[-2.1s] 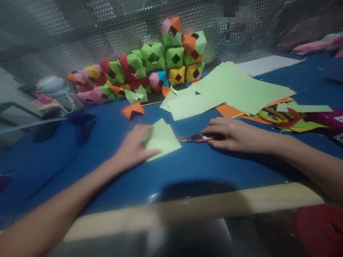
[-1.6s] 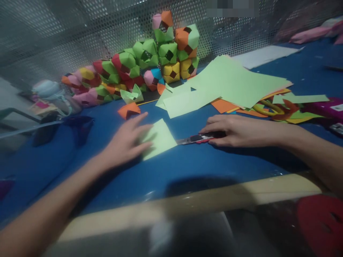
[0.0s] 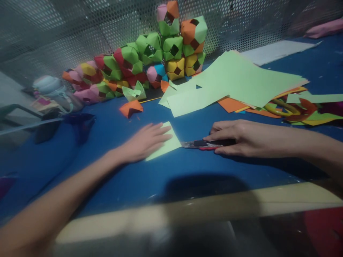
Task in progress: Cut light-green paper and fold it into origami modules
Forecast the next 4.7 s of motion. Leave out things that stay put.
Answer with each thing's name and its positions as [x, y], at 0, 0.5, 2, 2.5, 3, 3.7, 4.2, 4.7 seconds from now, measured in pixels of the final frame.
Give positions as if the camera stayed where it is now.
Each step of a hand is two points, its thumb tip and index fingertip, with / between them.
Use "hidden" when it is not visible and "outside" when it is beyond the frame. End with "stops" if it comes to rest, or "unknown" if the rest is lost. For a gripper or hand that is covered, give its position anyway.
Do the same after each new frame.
red and black utility knife: [207, 145] [207, 148] [197, 156] [193, 158] [190, 162] [179, 164] [173, 166] [173, 166]
right hand: [214, 150]/[204, 148] [213, 156]/[203, 152] [205, 164]/[194, 159] [201, 167]/[192, 164] [198, 171]/[189, 166] [189, 171]/[180, 169] [181, 174]/[175, 171] [187, 171]/[177, 166]

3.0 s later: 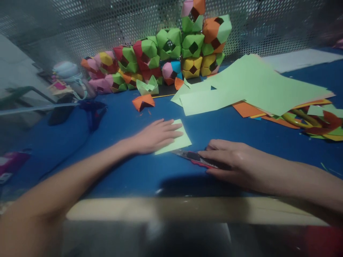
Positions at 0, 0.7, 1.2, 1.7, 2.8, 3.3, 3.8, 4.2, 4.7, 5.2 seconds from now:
red and black utility knife: [199, 159] [188, 160] [182, 161] [183, 161] [261, 129] [261, 129] [261, 129] [261, 129] [261, 129] hidden
light-green paper square: [173, 138] [173, 138] [173, 138] [173, 138] [168, 130] [160, 121] [155, 143] [153, 148] stops
light-green paper square: hidden hidden hidden hidden [171, 146] [172, 139] [174, 125] [184, 101] [183, 107] [174, 125]
right hand: [206, 170]/[197, 164] [197, 168]/[187, 165] [190, 170]/[182, 167] [196, 167]/[185, 162] [190, 127]/[182, 131] [188, 142]/[186, 141] [196, 129]/[193, 132] [209, 102]/[207, 108] [200, 112]/[197, 118] [201, 114]/[202, 119]

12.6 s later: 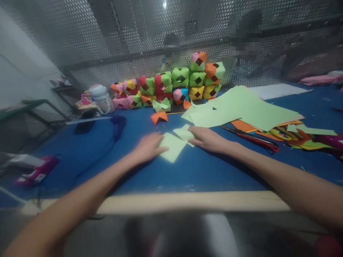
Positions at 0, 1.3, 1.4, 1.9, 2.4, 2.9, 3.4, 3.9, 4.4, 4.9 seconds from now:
light-green paper square: [170, 147] [173, 149] [177, 147] [185, 148] [183, 144] [182, 143] [183, 149] [183, 153] [183, 155] [182, 157]
light-green paper square: [185, 133] [213, 121] stops
left hand: [169, 149]/[165, 139] [162, 138]/[168, 131] [165, 137]/[169, 130] [168, 139]/[172, 139] [167, 134]/[168, 133] [172, 140]/[172, 129] [172, 143]/[178, 138] [170, 141]/[174, 140] [170, 144]/[172, 145] [165, 144]/[170, 147]
right hand: [189, 140]/[187, 133] [184, 139]/[178, 130] [187, 136]/[181, 127] [191, 132]/[185, 125] [189, 139]/[186, 135] [188, 134]/[188, 132] [189, 137]/[186, 133] [190, 139]/[188, 142] [190, 147]/[188, 150] [190, 152]/[189, 157]

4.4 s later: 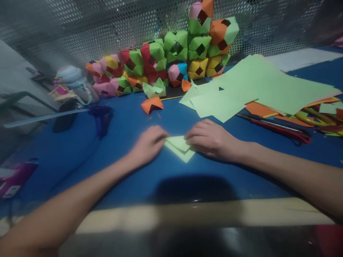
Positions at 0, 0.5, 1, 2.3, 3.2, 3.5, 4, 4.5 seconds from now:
left hand: [165, 139]/[169, 141] [160, 140]/[166, 142] [160, 141]/[165, 143] [164, 137]/[166, 140] [184, 154]/[181, 153] [183, 154]/[182, 152] [180, 154]/[179, 154] [180, 154]/[179, 152]
right hand: [191, 143]/[188, 146] [192, 150]/[190, 154] [193, 153]/[192, 156] [195, 155]/[199, 159] [196, 157]/[197, 159] [191, 154]/[189, 152] [205, 150]/[196, 147] [222, 134]/[225, 138]

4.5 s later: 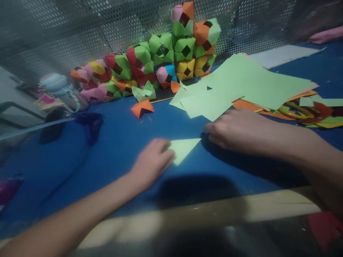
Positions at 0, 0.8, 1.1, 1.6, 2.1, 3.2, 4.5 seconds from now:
light-green paper square: [181, 148] [177, 150] [177, 150] [177, 149] [172, 138] [177, 152] [178, 152]
left hand: [172, 157]/[171, 155] [172, 158]/[168, 152] [171, 154]/[163, 148] [163, 146]/[163, 151] [159, 140]/[155, 133] [158, 147]/[166, 136] [157, 151]/[160, 149]
right hand: [211, 134]/[215, 138] [181, 171]/[182, 146] [189, 152]/[196, 148] [182, 136]/[180, 122] [187, 133]/[179, 118] [188, 140]/[170, 137] [204, 140]/[204, 145]

